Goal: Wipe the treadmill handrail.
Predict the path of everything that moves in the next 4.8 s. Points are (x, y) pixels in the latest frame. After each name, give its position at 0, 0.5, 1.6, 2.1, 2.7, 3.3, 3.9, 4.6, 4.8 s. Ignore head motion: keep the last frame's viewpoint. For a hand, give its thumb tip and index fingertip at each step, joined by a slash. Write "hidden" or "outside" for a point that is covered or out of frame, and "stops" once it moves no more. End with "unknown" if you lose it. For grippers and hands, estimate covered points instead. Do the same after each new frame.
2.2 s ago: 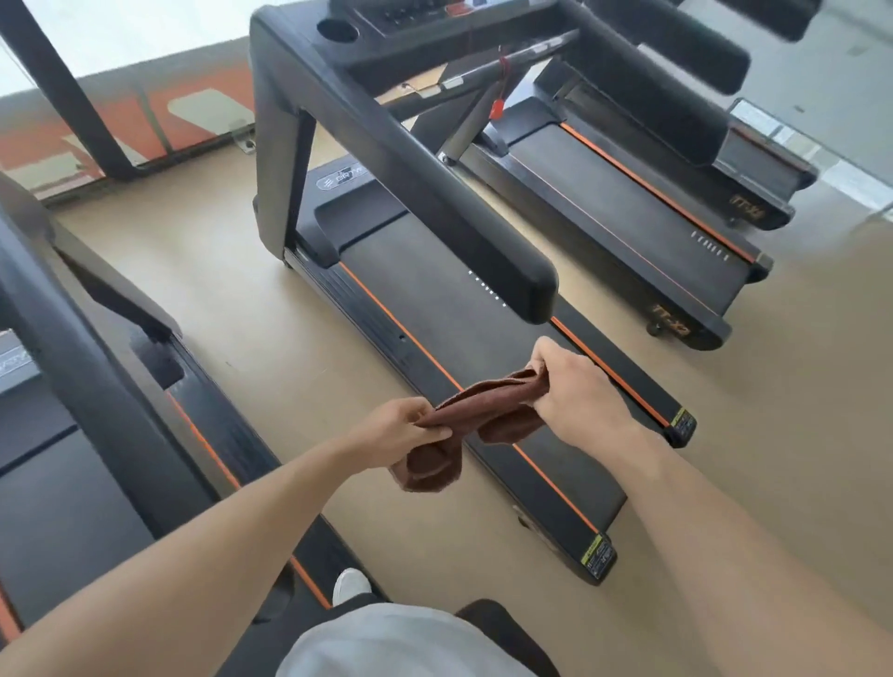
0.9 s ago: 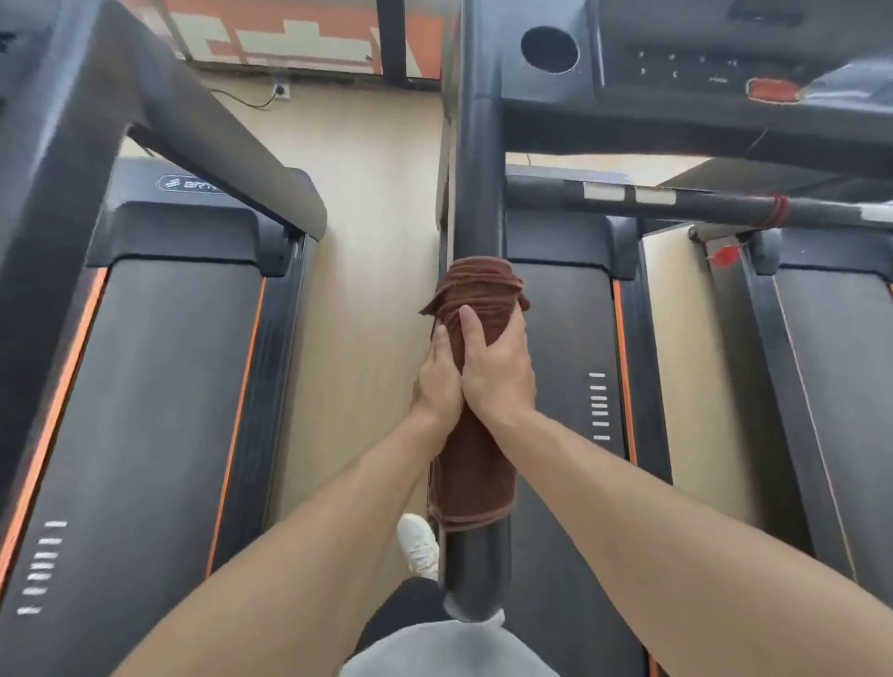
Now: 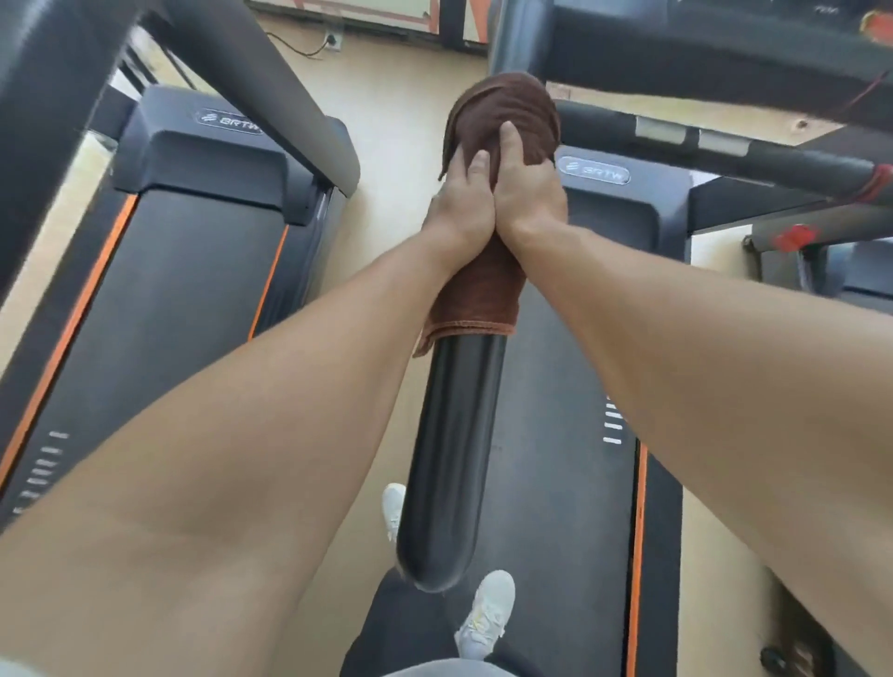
brown cloth: (488, 223) (459, 443) (485, 270) (504, 157) (492, 287) (473, 402) (465, 454) (525, 430) (593, 331)
left hand: (477, 154)/(466, 143) (443, 392)/(426, 352) (465, 178)/(466, 192) (524, 59)/(517, 16) (539, 248)/(533, 253) (495, 383)/(498, 301) (449, 477)/(407, 414) (536, 314)/(502, 238) (591, 284)/(562, 261)
right hand: (506, 123)/(522, 155) (490, 393)/(487, 371) (508, 155)/(503, 195) (544, 81)/(500, 146) (512, 289)/(479, 311) (502, 390)/(464, 417) (509, 465)/(494, 453) (584, 325)/(585, 294) (640, 261)/(618, 232)

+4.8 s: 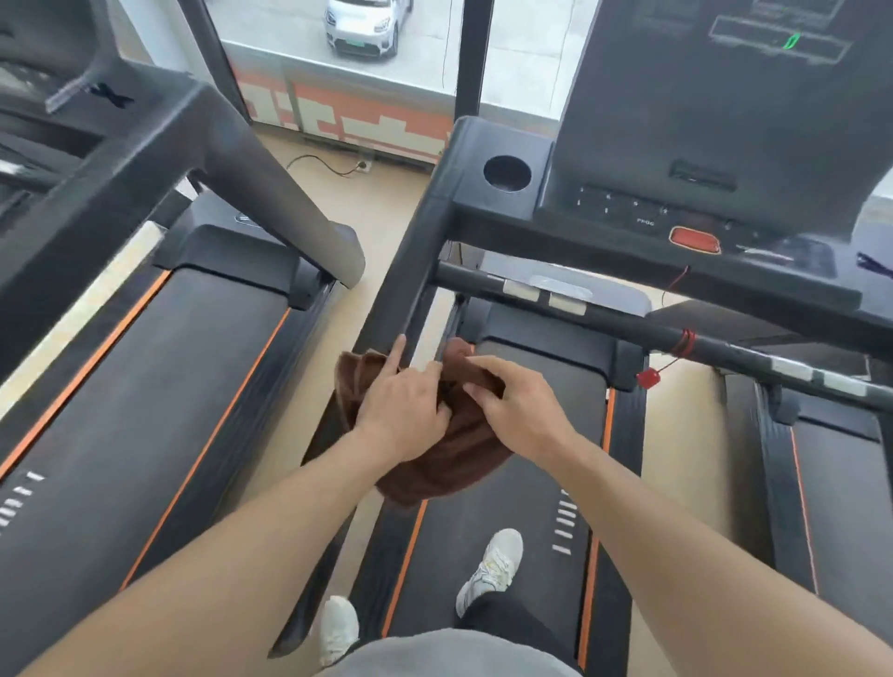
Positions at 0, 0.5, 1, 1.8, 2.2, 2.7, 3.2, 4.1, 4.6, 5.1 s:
brown cloth: (440, 436) (511, 303) (491, 168) (480, 149) (476, 161) (483, 159) (485, 167) (480, 173) stops
left hand: (443, 399)/(435, 378) (467, 266)/(458, 247) (461, 201)/(430, 168) (468, 117)/(452, 134) (475, 150)/(449, 145) (472, 224)/(428, 178) (480, 188)/(454, 150) (484, 198)/(462, 161) (486, 209)/(466, 169) (488, 209)/(467, 169)
right hand: (469, 387)/(458, 364) (514, 239)/(505, 221) (455, 175)/(467, 150) (467, 113)/(474, 129) (457, 117)/(456, 109) (453, 179)/(456, 151) (496, 179)/(497, 186) (495, 196)/(499, 168) (498, 193)/(506, 202) (505, 192)/(503, 165)

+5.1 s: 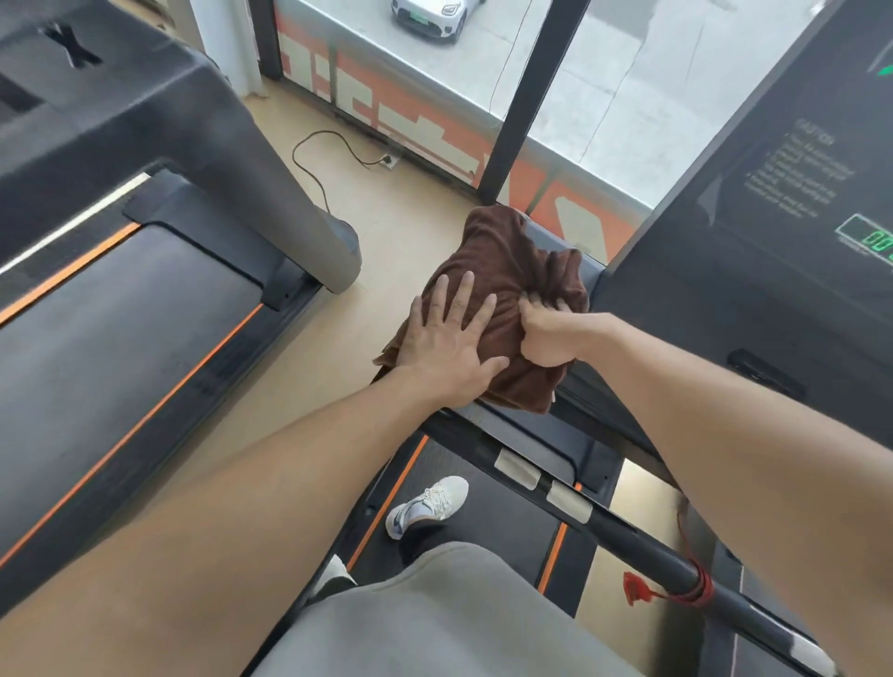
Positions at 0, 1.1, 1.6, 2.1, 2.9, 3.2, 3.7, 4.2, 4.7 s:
brown cloth: (502, 304) (519, 271) (518, 252) (481, 287) (397, 394) (407, 384) (440, 431) (525, 497) (447, 448)
left hand: (504, 352)/(491, 289) (494, 211)/(480, 221) (506, 200)/(511, 224) (464, 249)/(475, 281) (346, 411)/(368, 410) (375, 409)/(355, 386) (475, 459)/(446, 421) (518, 514)/(506, 477) (425, 462)/(416, 418)
right hand: (531, 332)/(537, 289) (513, 216)/(524, 208) (521, 196)/(526, 232) (470, 239)/(469, 248) (356, 386)/(346, 388) (401, 428)/(417, 371) (521, 445)/(513, 431) (530, 546)/(537, 451) (436, 438)/(446, 404)

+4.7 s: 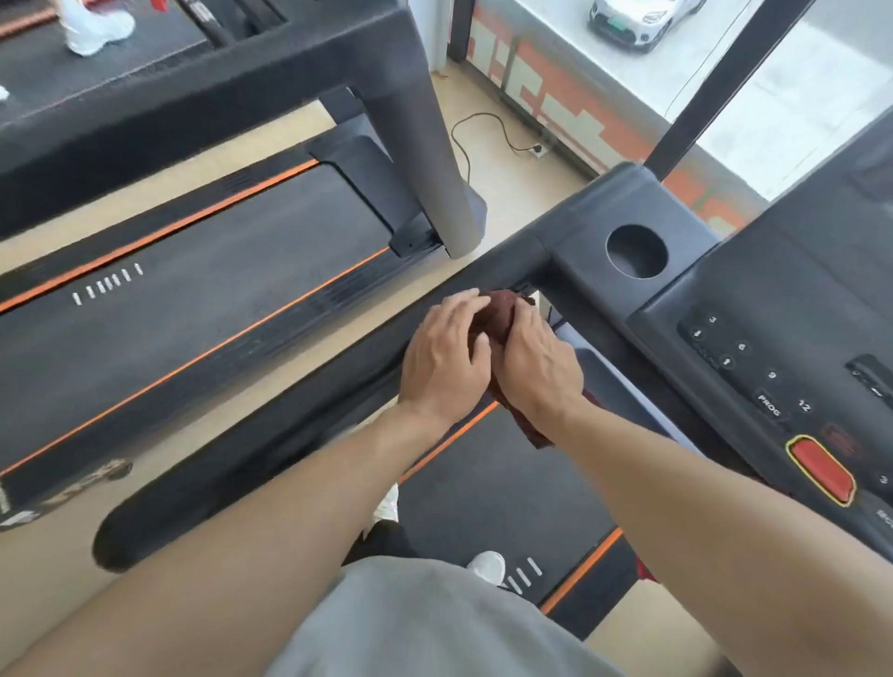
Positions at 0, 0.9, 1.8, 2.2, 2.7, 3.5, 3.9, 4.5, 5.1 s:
brown cloth: (500, 342) (511, 336) (612, 461) (604, 451) (522, 383) (579, 446) (611, 474) (626, 488) (539, 407)
left hand: (477, 338)/(480, 302) (471, 365)/(479, 273) (633, 450)/(602, 443) (623, 434)/(612, 443) (499, 316)/(487, 336) (550, 412)/(553, 441) (595, 466)/(587, 473) (581, 425)/(580, 441) (485, 416)/(497, 439)
right hand: (493, 331)/(512, 313) (499, 345)/(519, 327) (621, 522)/(627, 488) (618, 483)/(627, 456) (492, 336)/(507, 326) (573, 455)/(566, 451) (623, 515)/(610, 486) (630, 516)/(644, 491) (522, 368)/(547, 357)

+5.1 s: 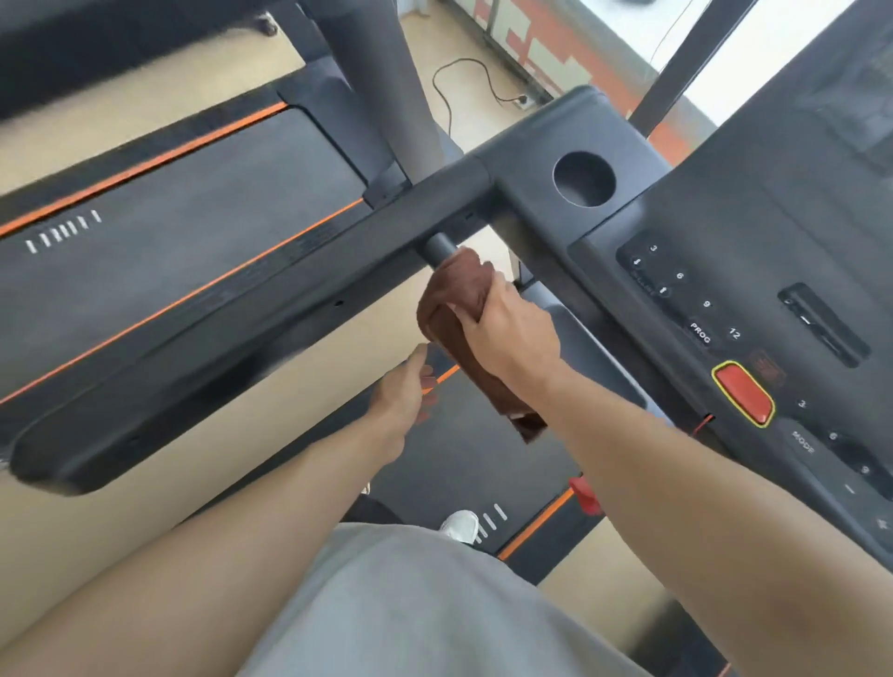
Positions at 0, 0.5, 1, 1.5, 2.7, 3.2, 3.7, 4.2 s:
brown cloth: (474, 335) (461, 313) (513, 370) (543, 395) (687, 612) (675, 571) (713, 592) (705, 604)
left hand: (422, 345)/(436, 370) (410, 312)/(414, 320) (523, 294)/(495, 276) (537, 342)/(527, 333) (655, 414)/(660, 411) (680, 471)/(623, 459) (654, 456)/(624, 446) (642, 447)/(620, 435)
right hand: (456, 294)/(486, 286) (450, 330)/(474, 288) (570, 386)/(622, 395) (575, 404)/(602, 416) (628, 528)/(665, 488) (683, 515)/(672, 493) (609, 501)/(650, 474) (696, 611)/(712, 589)

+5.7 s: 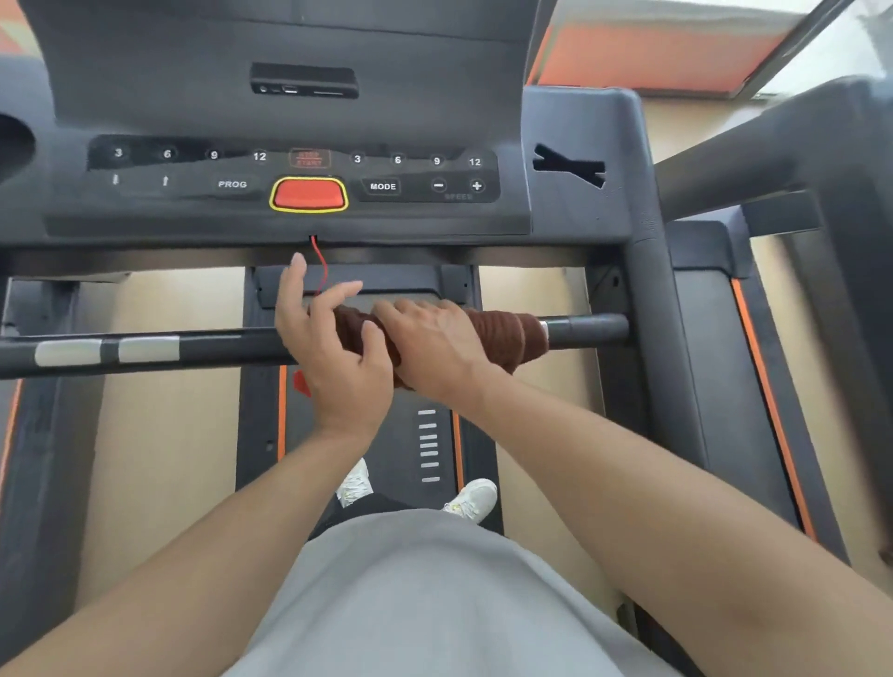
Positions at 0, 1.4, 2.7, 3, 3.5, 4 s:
brown cloth: (453, 341) (467, 339) (610, 519) (580, 592) (606, 552) outside
left hand: (364, 329)/(362, 291) (348, 348)/(347, 270) (622, 456)/(645, 484) (622, 474)/(633, 490) (579, 454)/(568, 481) outside
right hand: (397, 360)/(393, 331) (360, 352)/(365, 328) (639, 535)/(667, 473) (619, 572)/(635, 592) (655, 602)/(704, 630) outside

